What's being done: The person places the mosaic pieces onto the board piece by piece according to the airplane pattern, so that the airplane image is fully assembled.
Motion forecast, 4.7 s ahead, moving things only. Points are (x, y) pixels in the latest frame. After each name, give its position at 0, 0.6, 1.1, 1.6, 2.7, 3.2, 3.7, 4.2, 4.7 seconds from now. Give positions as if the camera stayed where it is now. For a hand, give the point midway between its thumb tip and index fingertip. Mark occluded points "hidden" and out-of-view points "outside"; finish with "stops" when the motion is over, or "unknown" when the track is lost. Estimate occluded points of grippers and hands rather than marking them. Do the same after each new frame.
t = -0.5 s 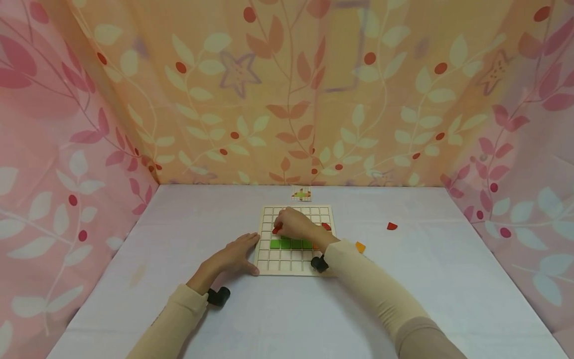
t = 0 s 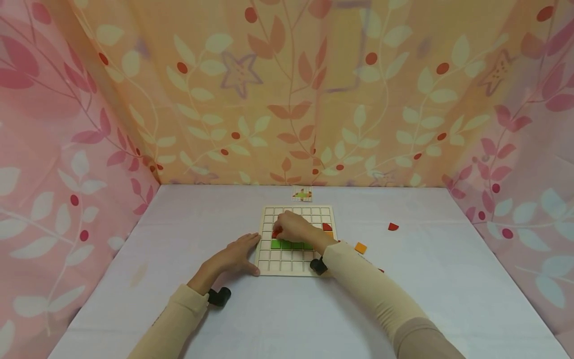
right hand: (273, 236) (274, 237) (274, 235) (295, 225) (340, 244) (347, 245) stops

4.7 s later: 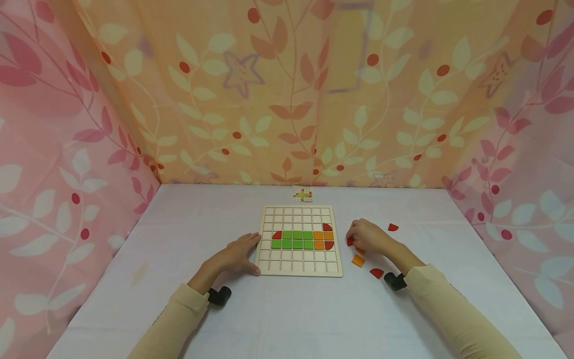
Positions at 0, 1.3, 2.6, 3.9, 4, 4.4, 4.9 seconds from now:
red quarter-circle tile: (350, 241) (347, 236) (303, 229) (269, 240) (268, 240) (266, 243) (265, 244)
right hand: (349, 244) (346, 240) (302, 232) (266, 242) (265, 243) stops

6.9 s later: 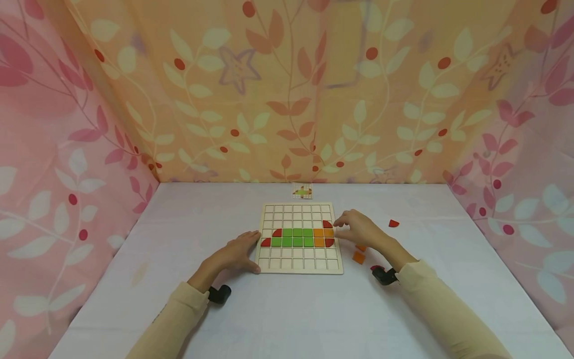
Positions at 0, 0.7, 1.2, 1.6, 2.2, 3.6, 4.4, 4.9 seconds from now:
orange square tile: (361, 247) (361, 245) (361, 244) (361, 244) (361, 244) (360, 241) (337, 224) (319, 220)
right hand: (333, 233) (354, 243) (359, 248) (359, 248) (359, 249) (358, 245) (333, 228) (316, 223)

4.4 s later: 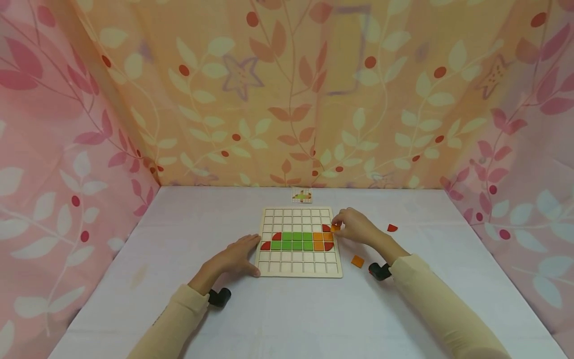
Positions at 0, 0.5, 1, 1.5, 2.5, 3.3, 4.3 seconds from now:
orange square tile: (336, 227) (319, 224) (305, 224) (298, 226) stops
right hand: (332, 232) (316, 227) (301, 227) (295, 229) (297, 223) (339, 222) (372, 277)

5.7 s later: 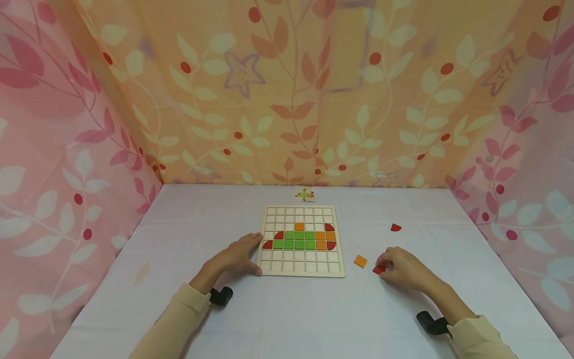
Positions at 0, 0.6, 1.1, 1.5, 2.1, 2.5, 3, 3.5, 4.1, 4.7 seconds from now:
red quarter-circle tile: (379, 269) (377, 264) (372, 251) (365, 241) (354, 226) (344, 217) (329, 212) (313, 213) (300, 217) (299, 218)
right hand: (379, 275) (377, 269) (372, 255) (366, 245) (353, 230) (343, 222) (328, 217) (311, 216) (298, 219) (297, 221)

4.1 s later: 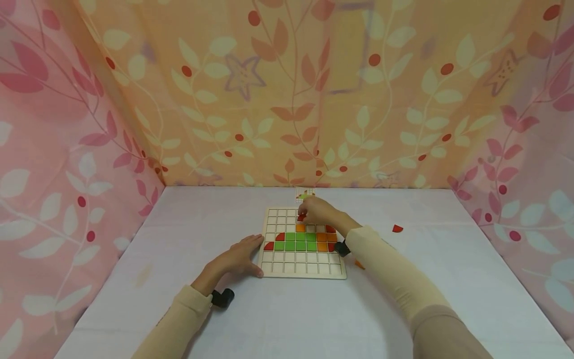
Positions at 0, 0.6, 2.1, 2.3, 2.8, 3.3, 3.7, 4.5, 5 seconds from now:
right hand: (299, 221) (298, 223) (330, 229) (337, 236) (350, 256) (359, 267) (363, 268) stops

